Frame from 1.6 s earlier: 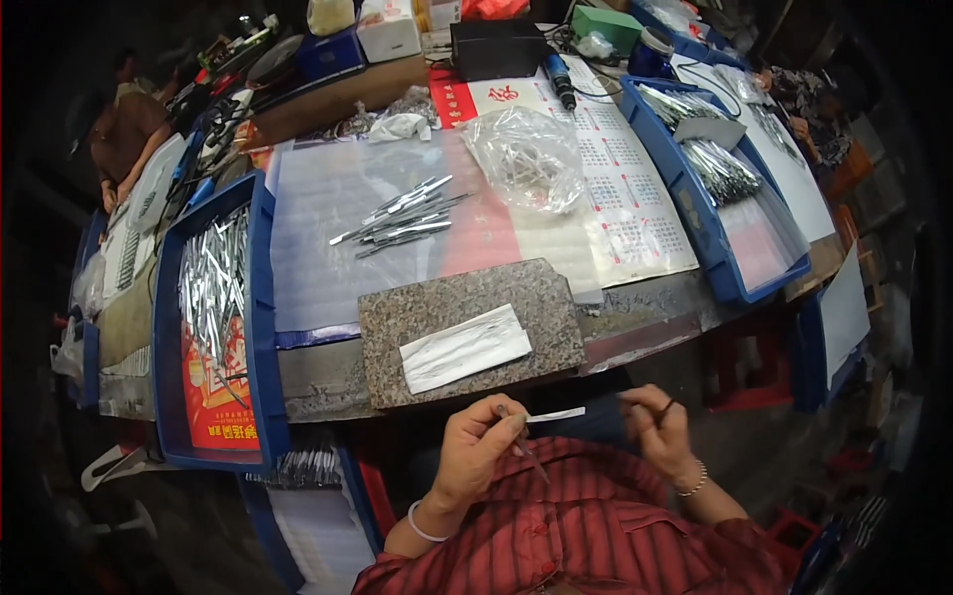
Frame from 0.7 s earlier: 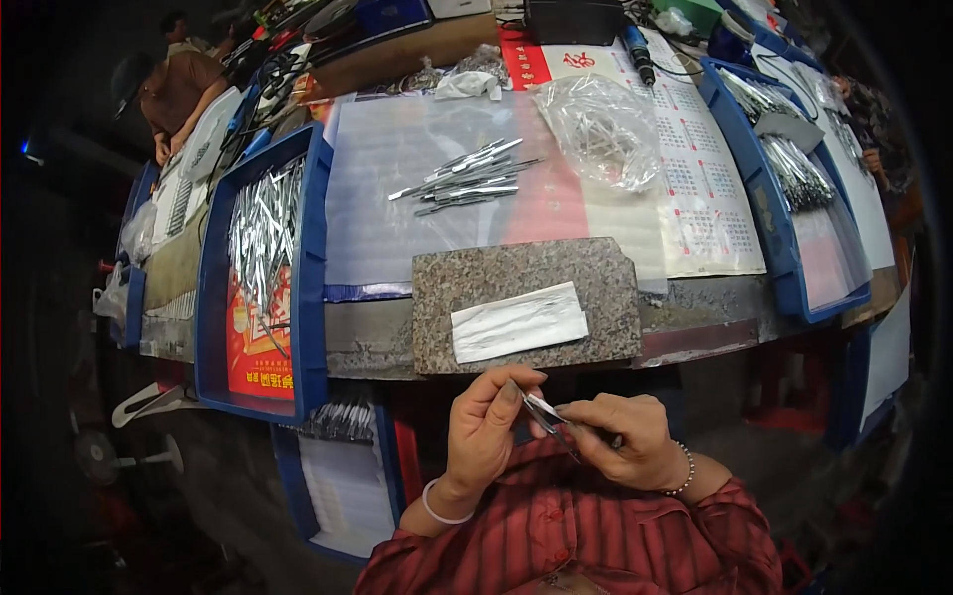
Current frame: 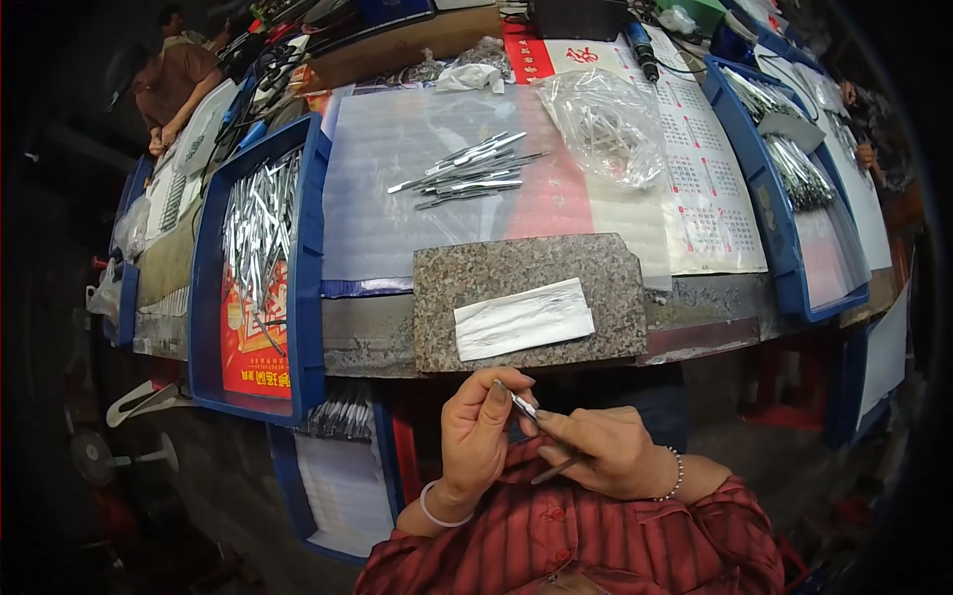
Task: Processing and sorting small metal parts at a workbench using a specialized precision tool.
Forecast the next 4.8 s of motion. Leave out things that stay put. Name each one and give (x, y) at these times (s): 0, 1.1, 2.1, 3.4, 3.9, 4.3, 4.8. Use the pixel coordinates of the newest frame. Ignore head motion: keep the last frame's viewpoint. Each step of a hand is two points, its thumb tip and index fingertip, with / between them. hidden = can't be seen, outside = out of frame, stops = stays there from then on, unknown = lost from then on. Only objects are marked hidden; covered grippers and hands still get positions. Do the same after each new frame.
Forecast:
slim silver metal handle: (529, 408) (511, 325) (481, 335) (491, 329) (515, 412) (519, 433) (492, 431)
dark long metal hand tool: (557, 470) (641, 348) (570, 361) (579, 316) (603, 370) (604, 387) (571, 387)
left hand: (500, 391)/(528, 382) (483, 345)/(485, 331) (457, 354)/(454, 338) (451, 349)/(446, 341) (457, 430)/(451, 426) (470, 454)/(463, 450) (453, 449)/(446, 444)
right hand: (556, 443)/(543, 420) (595, 337)/(573, 300) (508, 357)/(498, 331) (534, 323)/(544, 320) (579, 373)/(552, 379) (588, 380)/(554, 404) (534, 403)/(521, 408)

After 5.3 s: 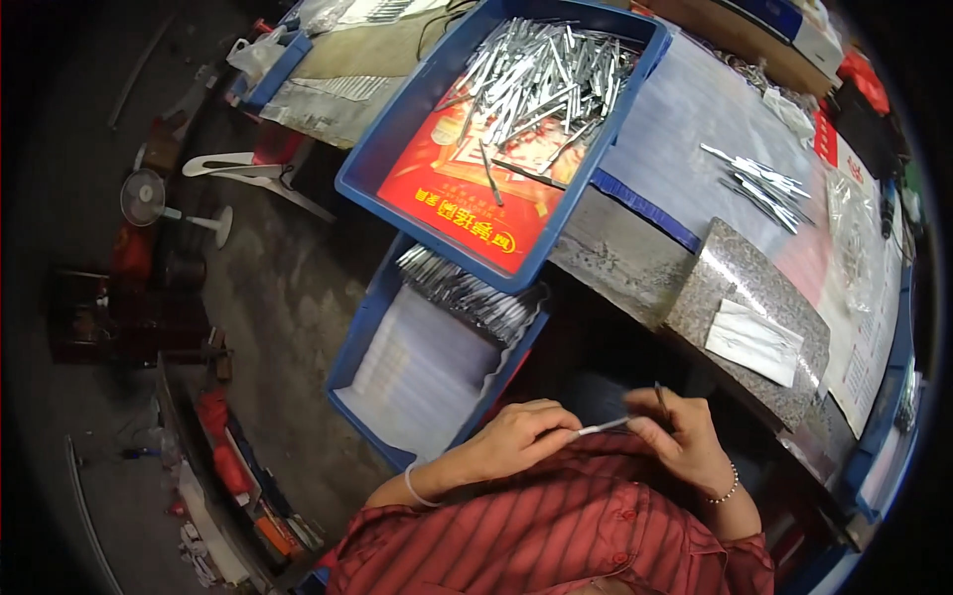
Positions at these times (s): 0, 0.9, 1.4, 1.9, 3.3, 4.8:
slim silver metal handle: (600, 427) (388, 259) hidden hidden hidden hidden
dark long metal hand tool: (663, 406) (636, 432) (629, 447) (636, 435) (656, 434) (837, 243)
slim silver metal handle: hidden hidden hidden hidden (741, 160) (716, 419)
left hand: (568, 434)/(573, 426) (394, 284)/(394, 275) (477, 323)/(484, 309) (393, 271)/(399, 263) (739, 166)/(728, 155) (715, 410)/(720, 402)
right hand: (634, 425)/(634, 405) (632, 444)/(633, 430) (634, 458)/(633, 441) (644, 450)/(646, 437) (665, 452)/(670, 441) (839, 266)/(840, 258)

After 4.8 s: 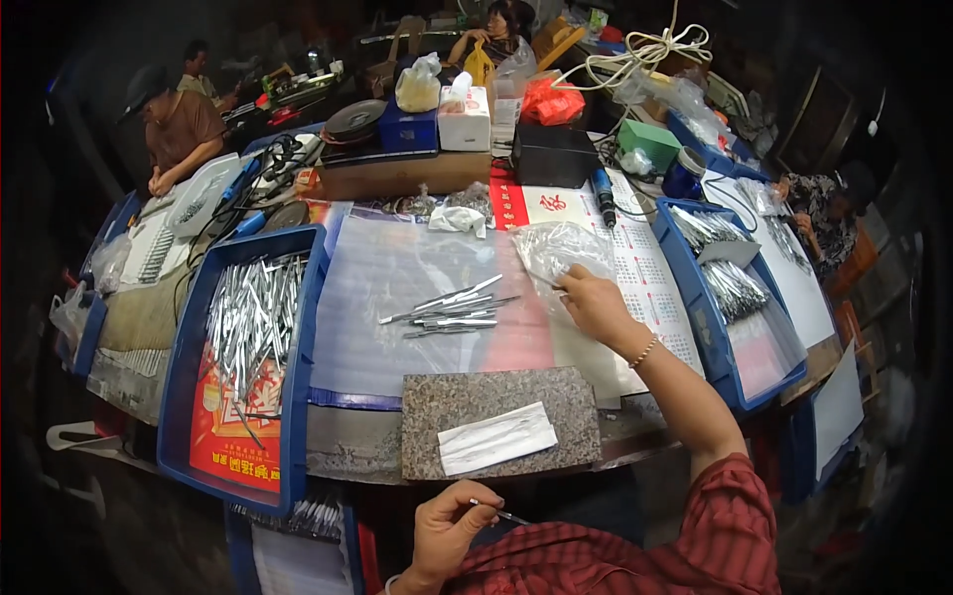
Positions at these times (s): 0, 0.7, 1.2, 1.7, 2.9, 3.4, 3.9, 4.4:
dark long metal hand tool: (554, 286) (614, 328) (589, 507) (591, 532) (571, 552) hidden hidden hidden
slim silver metal handle: (499, 512) (498, 520) (513, 511) (515, 509) (509, 512) (479, 556) (488, 535) (471, 530)
small thin metal insert: hidden (598, 303) (536, 517) hidden hidden hidden hidden hidden
left hand: (491, 508)/(494, 499) (479, 507)/(492, 501) (488, 497)/(505, 487) (482, 497)/(503, 488) (488, 499)/(503, 495) (462, 560)/(478, 561) (468, 544)/(482, 538) (453, 539)/(469, 531)
right hand: (567, 300)/(566, 292) (590, 309)/(594, 305) (546, 513)/(541, 504) (550, 517)/(534, 506) (538, 530)/(532, 519) (498, 581)/(484, 566) outside outside

